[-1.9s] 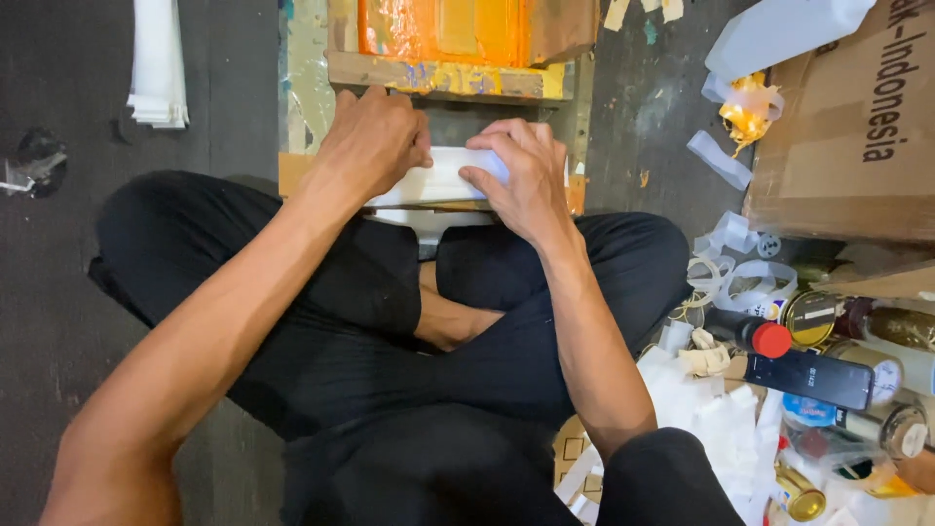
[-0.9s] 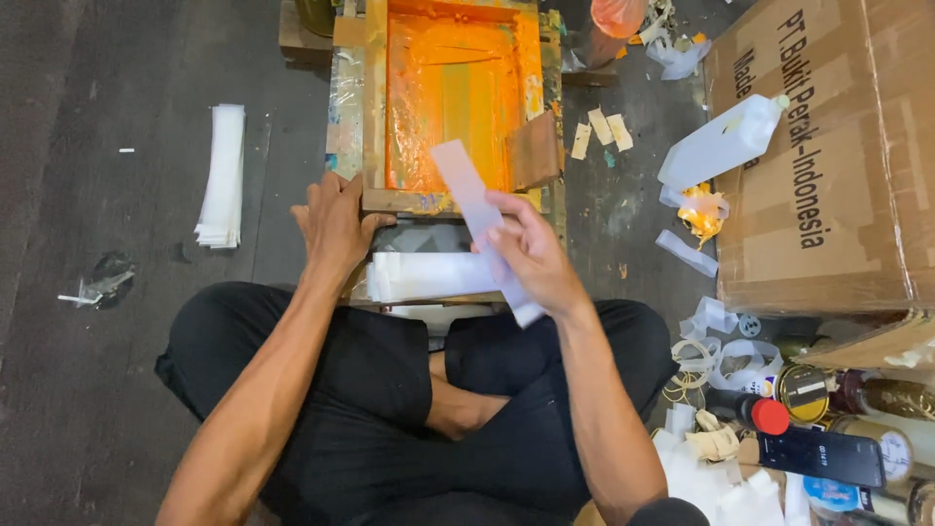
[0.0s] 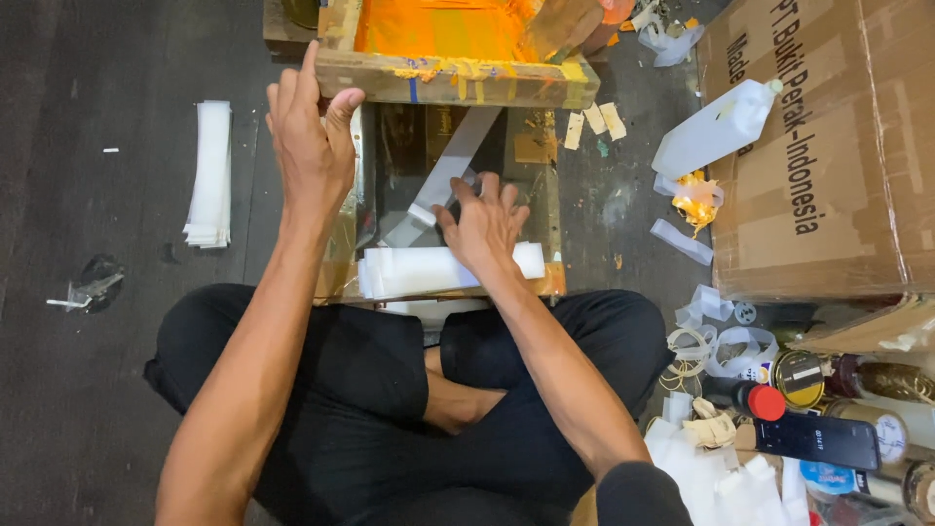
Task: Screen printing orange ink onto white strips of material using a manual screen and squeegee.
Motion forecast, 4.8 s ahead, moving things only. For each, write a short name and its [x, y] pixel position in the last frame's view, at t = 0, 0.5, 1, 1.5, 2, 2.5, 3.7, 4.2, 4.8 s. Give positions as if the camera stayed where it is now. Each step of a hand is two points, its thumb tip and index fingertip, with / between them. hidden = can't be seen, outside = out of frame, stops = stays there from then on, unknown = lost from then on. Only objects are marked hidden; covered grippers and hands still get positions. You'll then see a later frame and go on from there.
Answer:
left hand: [362, 86]/[317, 42] [361, 73]/[311, 27] stops
right hand: [439, 210]/[454, 183] [455, 223]/[450, 202] [446, 219]/[450, 198] stops

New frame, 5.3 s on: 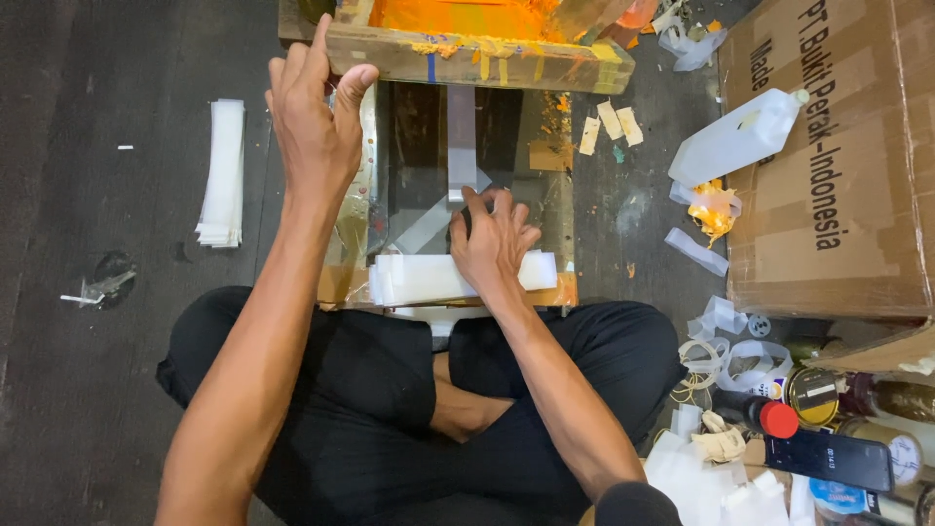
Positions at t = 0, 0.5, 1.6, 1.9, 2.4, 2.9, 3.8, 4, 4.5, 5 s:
single translucent white strip: [462, 142] [458, 184] hidden hidden hidden hidden hidden hidden hidden hidden
wooden printing screen with orange ink: [473, 32] [461, 84] [460, 104] [446, 125] stops
brown wooden squeegee: [590, 16] [590, 16] [508, 111] [463, 69] [446, 116] [446, 171] [451, 97] [445, 140] [445, 186] [450, 79]
left hand: [380, 67]/[328, 17] [380, 159]/[345, 121] [426, 114]/[383, 61] [441, 95]/[441, 81] [418, 138]/[414, 123] [423, 187]/[411, 172] [417, 112]/[420, 99] [410, 155]/[414, 142] [416, 193]/[416, 181] [414, 94]/[421, 77]
right hand: [457, 217]/[466, 189] [468, 229]/[462, 213] [499, 145]/[515, 124] [471, 97]/[467, 71] [461, 141]/[467, 107] [460, 193]/[467, 155] [465, 118]/[474, 99] [462, 157]/[471, 138] [457, 203]/[466, 187] [467, 99]/[471, 84]

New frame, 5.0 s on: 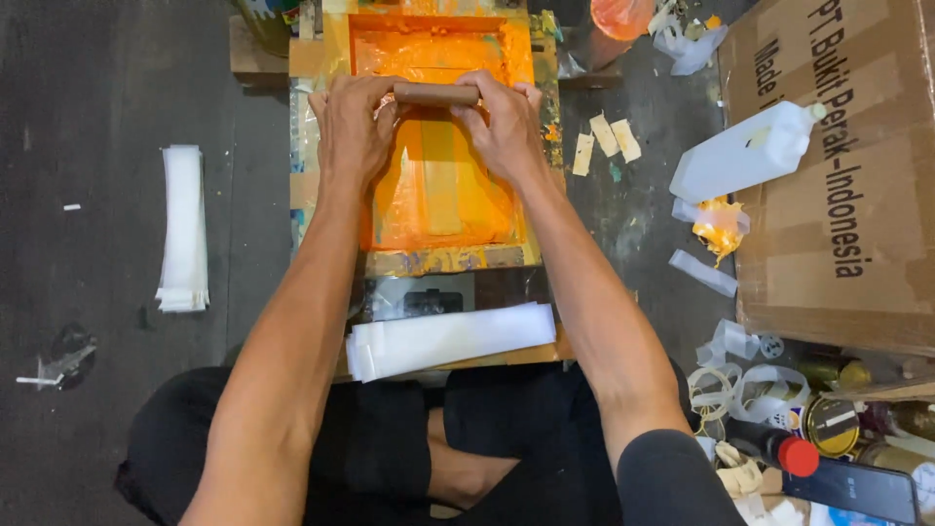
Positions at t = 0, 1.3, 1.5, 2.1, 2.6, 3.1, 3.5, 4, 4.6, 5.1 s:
brown wooden squeegee: [435, 95] [439, 135] [441, 100] [438, 181] [442, 198] [444, 107] [439, 167] [439, 203] [444, 111] [441, 176]
left hand: [394, 105]/[401, 84] [394, 142]/[416, 126] [396, 113]/[418, 95] [399, 195]/[401, 184] [400, 208]/[405, 198] [402, 117]/[408, 102] [399, 178]/[402, 164] [401, 216]/[405, 199] [397, 123]/[411, 111] [395, 188]/[401, 174]
right hand: [455, 107]/[459, 91] [461, 145]/[460, 126] [464, 114]/[461, 95] [457, 192]/[464, 166] [464, 211]/[469, 189] [471, 119]/[472, 98] [463, 178]/[466, 158] [461, 212]/[465, 190] [467, 124]/[468, 104] [465, 188]/[467, 169]

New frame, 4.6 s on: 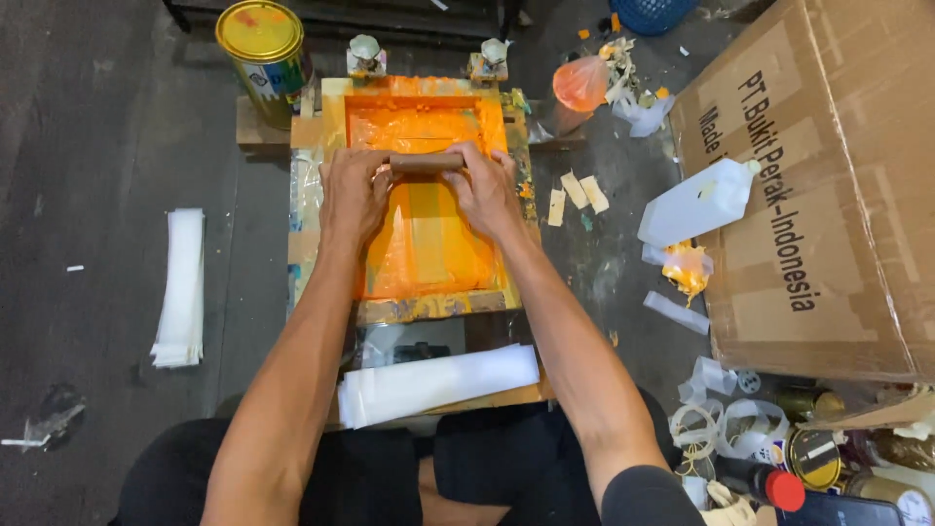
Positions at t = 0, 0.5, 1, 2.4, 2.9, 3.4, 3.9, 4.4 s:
brown wooden squeegee: [425, 162] [423, 217] [425, 230] [419, 226] [424, 176] [424, 180] [422, 230] [426, 183]
left hand: [384, 173]/[397, 163] [382, 229]/[388, 216] [387, 247]/[389, 234] [381, 245]/[380, 234] [387, 189]/[398, 174] [382, 194]/[389, 182] [388, 247]/[385, 235] [387, 193]/[398, 179]
right hand: [446, 173]/[446, 156] [446, 227]/[447, 210] [447, 243]/[447, 216] [445, 237]/[446, 213] [446, 184]/[446, 165] [451, 190]/[450, 172] [447, 238]/[449, 218] [454, 192]/[449, 173]

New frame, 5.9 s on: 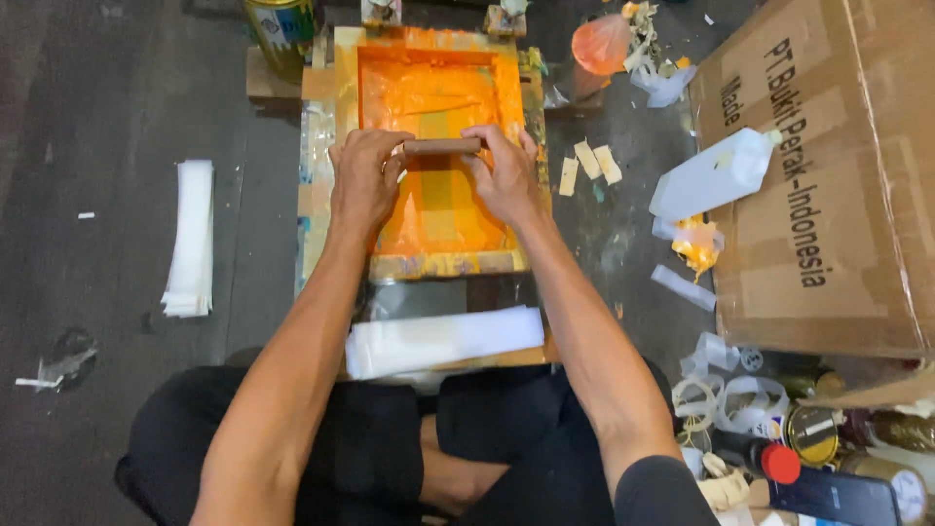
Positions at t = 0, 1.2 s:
brown wooden squeegee: [441, 148] [437, 213]
left hand: [399, 160]/[409, 142] [400, 228]/[404, 212]
right hand: [471, 160]/[467, 136] [462, 222]/[463, 204]

